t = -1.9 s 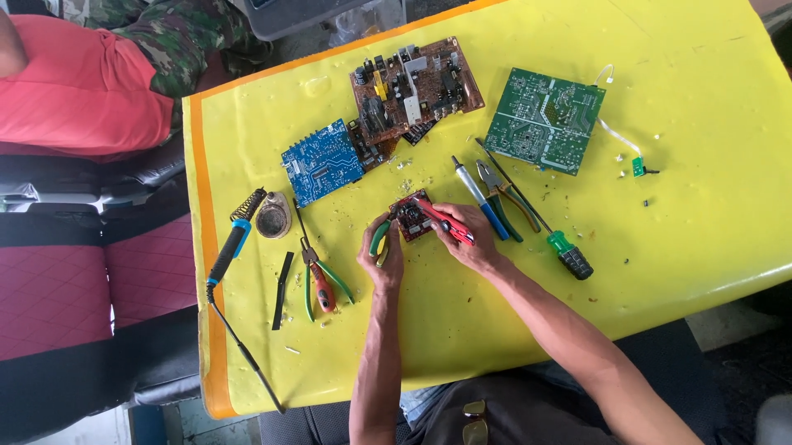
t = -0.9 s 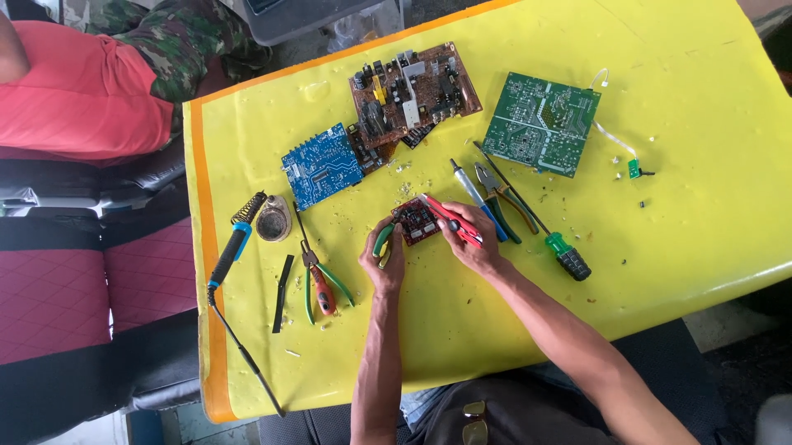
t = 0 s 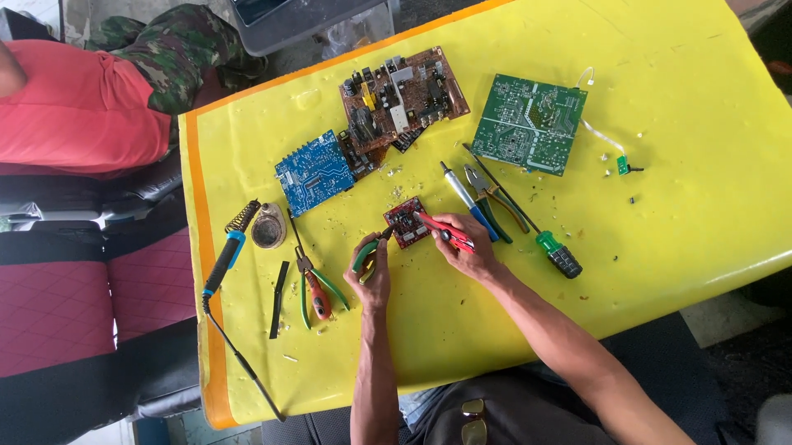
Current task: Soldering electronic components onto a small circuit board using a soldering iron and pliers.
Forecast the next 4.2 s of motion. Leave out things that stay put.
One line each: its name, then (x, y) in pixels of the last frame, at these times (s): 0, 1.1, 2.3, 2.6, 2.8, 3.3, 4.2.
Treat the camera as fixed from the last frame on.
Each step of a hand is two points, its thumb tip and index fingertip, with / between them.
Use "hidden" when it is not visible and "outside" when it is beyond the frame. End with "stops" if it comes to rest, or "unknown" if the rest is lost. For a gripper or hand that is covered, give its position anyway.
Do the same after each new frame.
green and yellow handled pliers: (368, 255) (383, 256) stops
left hand: (383, 243)/(374, 236) (401, 241)/(393, 235) stops

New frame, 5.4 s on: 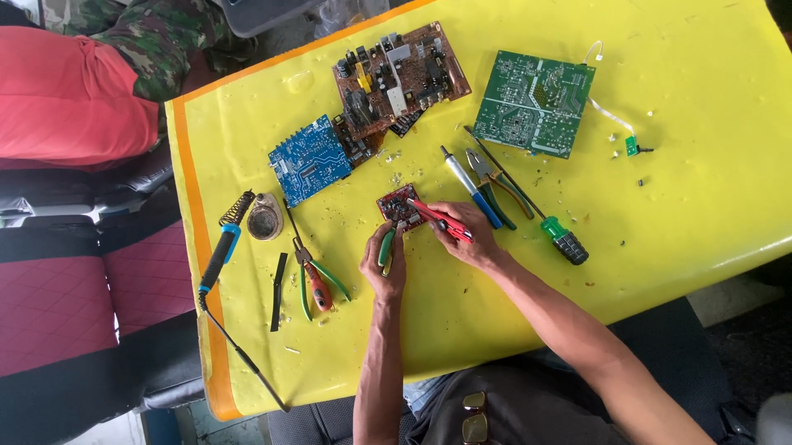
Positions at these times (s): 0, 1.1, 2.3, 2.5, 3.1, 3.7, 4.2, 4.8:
red utility knife: (442, 220) (444, 221) (437, 233) (436, 233) (436, 233) (438, 233) (443, 234) (448, 235)
right hand: (432, 221)/(430, 208) (435, 221)/(432, 210) (427, 234)/(421, 222) (425, 234)/(419, 223) (425, 235)/(420, 223) (427, 234)/(421, 222) (428, 232)/(424, 222) (433, 233)/(428, 225)

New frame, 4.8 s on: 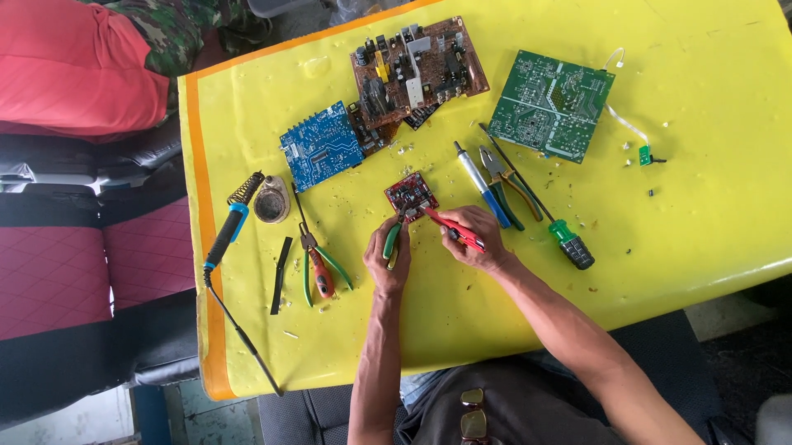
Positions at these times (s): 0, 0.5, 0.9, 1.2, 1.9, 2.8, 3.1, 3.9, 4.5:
red utility knife: (457, 230) (454, 232) (452, 231) (450, 234) (449, 234) (455, 209) (457, 204) (457, 217) (451, 219)
right hand: (442, 227)/(438, 219) (440, 230)/(437, 223) (440, 232)/(436, 223) (439, 235)/(435, 226) (436, 236)/(433, 228) (447, 212)/(445, 201) (448, 204)/(448, 194) (446, 214)/(443, 205) (442, 219)/(439, 210)

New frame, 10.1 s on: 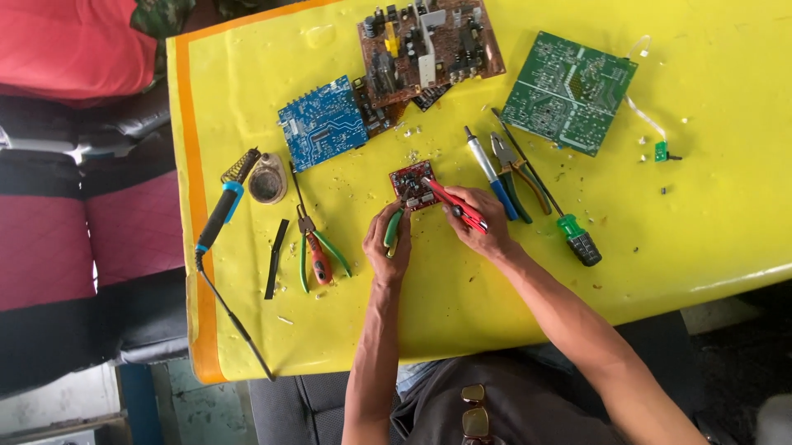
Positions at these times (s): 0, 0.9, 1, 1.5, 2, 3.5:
red utility knife: (457, 205) (460, 206) (459, 205) (457, 209) (456, 204) (448, 183)
right hand: (445, 207)/(445, 193) (447, 204)/(448, 192) (447, 204)/(447, 191) (445, 208)/(445, 194) (445, 206)/(445, 190) (436, 187)/(439, 168)

